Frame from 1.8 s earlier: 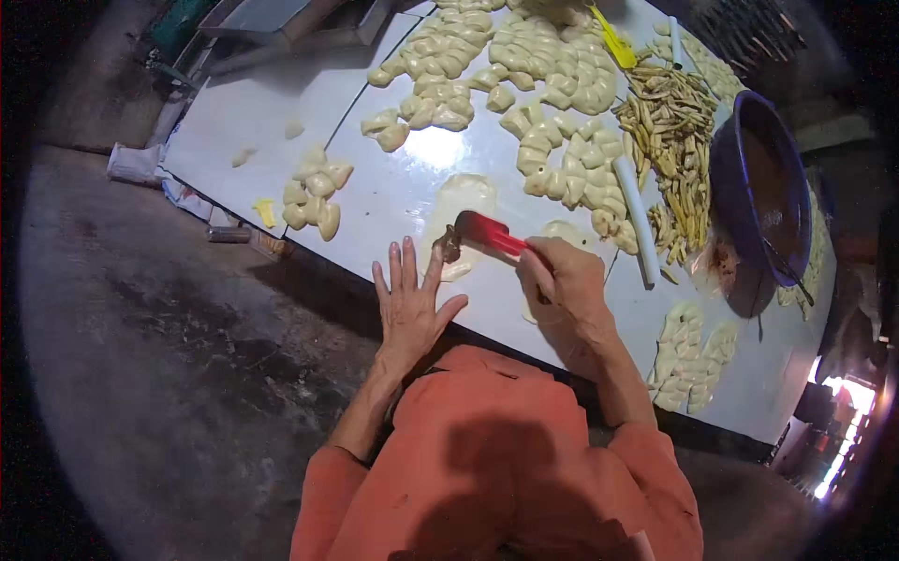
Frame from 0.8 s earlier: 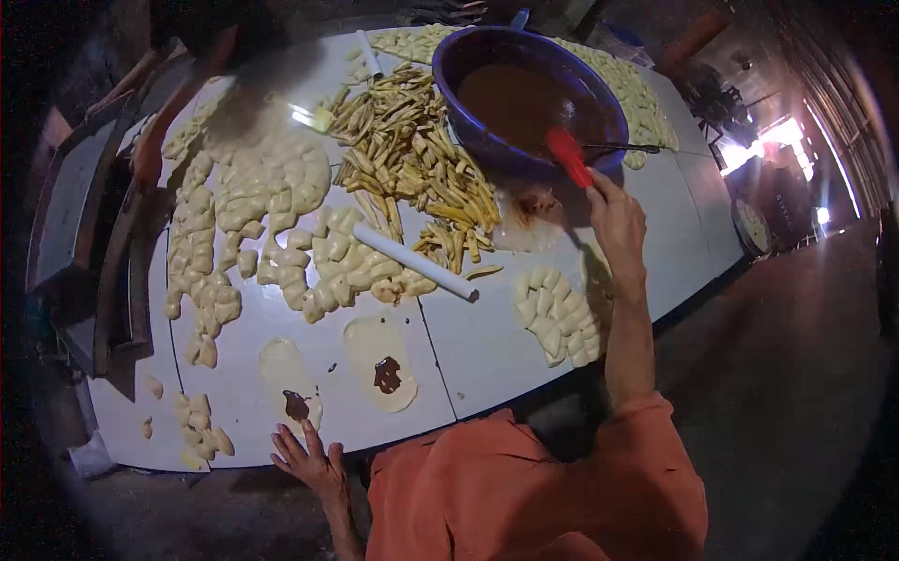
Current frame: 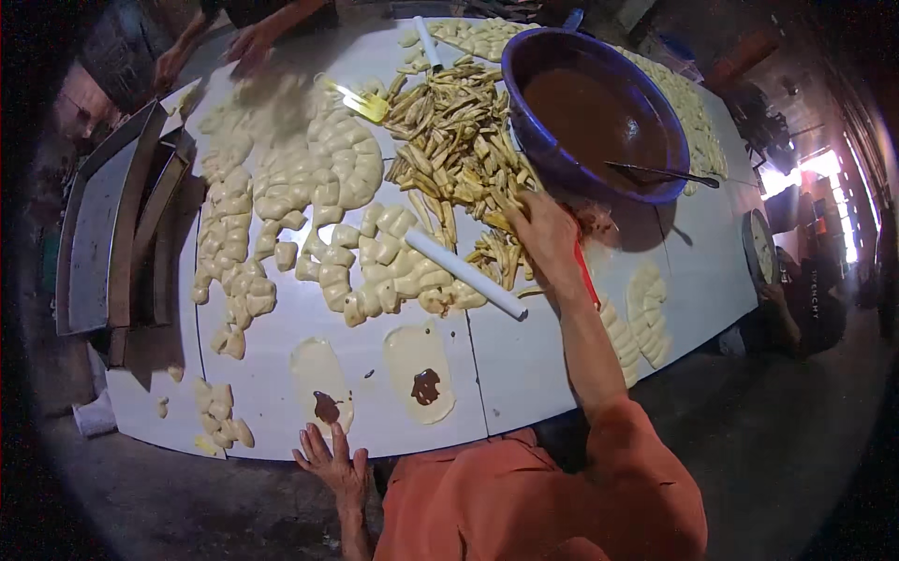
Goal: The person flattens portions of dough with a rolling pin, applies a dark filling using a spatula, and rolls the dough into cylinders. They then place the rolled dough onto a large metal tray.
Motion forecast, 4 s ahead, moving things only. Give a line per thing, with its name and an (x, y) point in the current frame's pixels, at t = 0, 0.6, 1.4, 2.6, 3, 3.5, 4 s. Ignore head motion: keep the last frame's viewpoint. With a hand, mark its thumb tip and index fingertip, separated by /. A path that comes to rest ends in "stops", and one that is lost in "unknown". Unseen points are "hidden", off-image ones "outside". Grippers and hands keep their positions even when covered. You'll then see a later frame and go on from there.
wide dough sheet with dark filling: (419, 373) (419, 373) (419, 373) (415, 368) (413, 356) (425, 355) (414, 346)
short banana slice: hidden (513, 221) (429, 393) hidden hidden hidden hidden
right hand: (515, 206)/(523, 196) (513, 225)/(510, 220) (452, 396)/(443, 383) (450, 388)/(445, 378) (447, 355)/(446, 346) (455, 363)/(458, 355) (447, 357)/(442, 342)

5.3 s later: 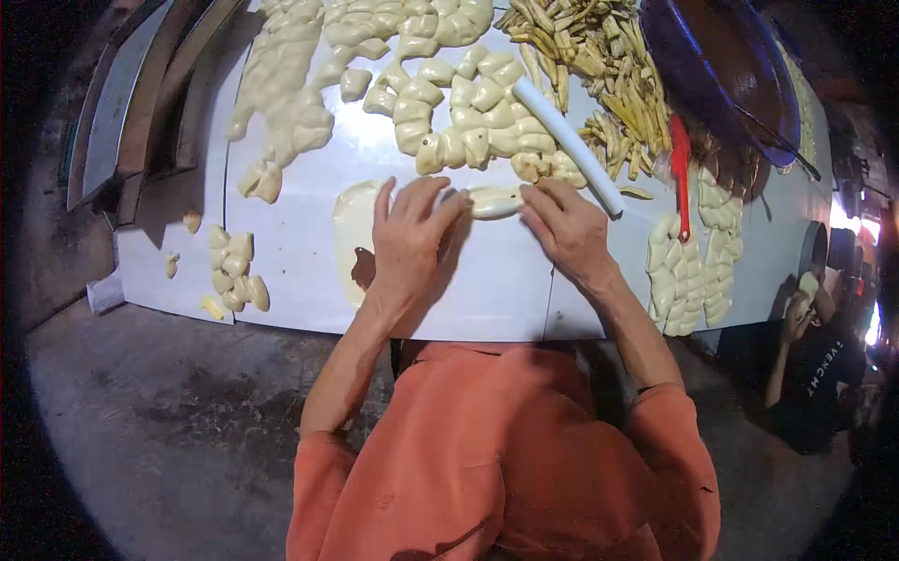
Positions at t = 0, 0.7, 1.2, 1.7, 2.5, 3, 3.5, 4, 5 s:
wide dough sheet with dark filling: (493, 202) (488, 191) (502, 229) (517, 269) stops
thin banana slice: (636, 192) (636, 192) (636, 192) (624, 191) (648, 195) (645, 194) (643, 194) (641, 193) (387, 274)
left hand: (462, 218)/(464, 202) (468, 205)/(471, 178) (453, 236)/(467, 220) (468, 275)/(476, 237) (391, 290)/(384, 260) (304, 276)/(299, 251) (302, 270)/(300, 245) (305, 273)/(303, 249) (364, 313)/(359, 298)
right hand: (522, 214)/(522, 196) (511, 203)/(508, 176) (518, 236)/(519, 219) (631, 189)/(638, 181) (648, 171)/(642, 172) (627, 169)/(630, 166) (633, 170)/(635, 174) (658, 180)/(653, 175) (409, 298)/(405, 282)

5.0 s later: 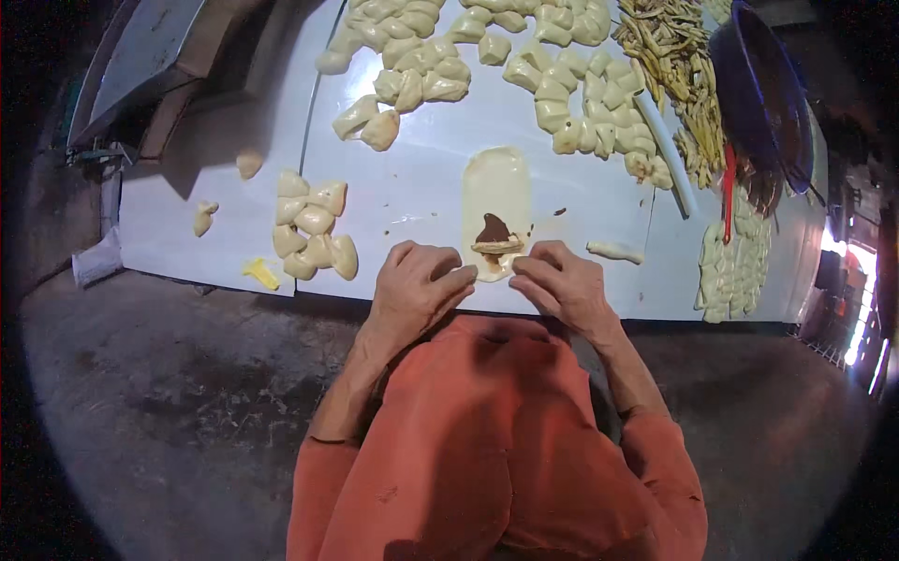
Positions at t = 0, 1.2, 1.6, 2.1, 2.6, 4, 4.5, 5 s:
oval dough sheet with dark filling: (496, 215) (495, 196) (498, 194) (496, 191) (496, 186) (502, 179) (496, 168) (496, 163)
left hand: (469, 287)/(470, 270) (470, 235)/(463, 220) (476, 242)/(471, 222) (474, 224)/(476, 207) (470, 225)/(480, 202) (499, 222)/(481, 135) (463, 196)/(467, 171) (468, 184)/(476, 161)
right hand: (517, 273)/(516, 256) (518, 233)/(522, 223) (516, 241)/(515, 222) (517, 239)/(512, 216) (525, 224)/(517, 202) (506, 206)/(514, 144) (518, 196)/(520, 177) (525, 183)/(522, 156)

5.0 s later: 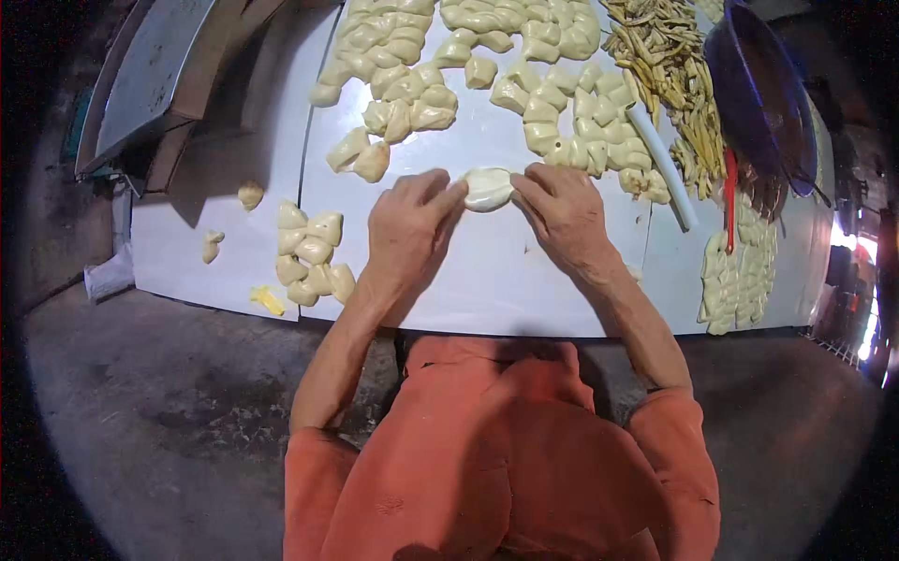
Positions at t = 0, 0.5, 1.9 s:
oval dough sheet with dark filling: (486, 189) (488, 183) (617, 244)
left hand: (462, 210)/(468, 187) (464, 199)/(471, 178) (594, 243)/(599, 230)
right hand: (519, 206)/(514, 179) (517, 199)/(510, 175) (639, 247)/(634, 237)

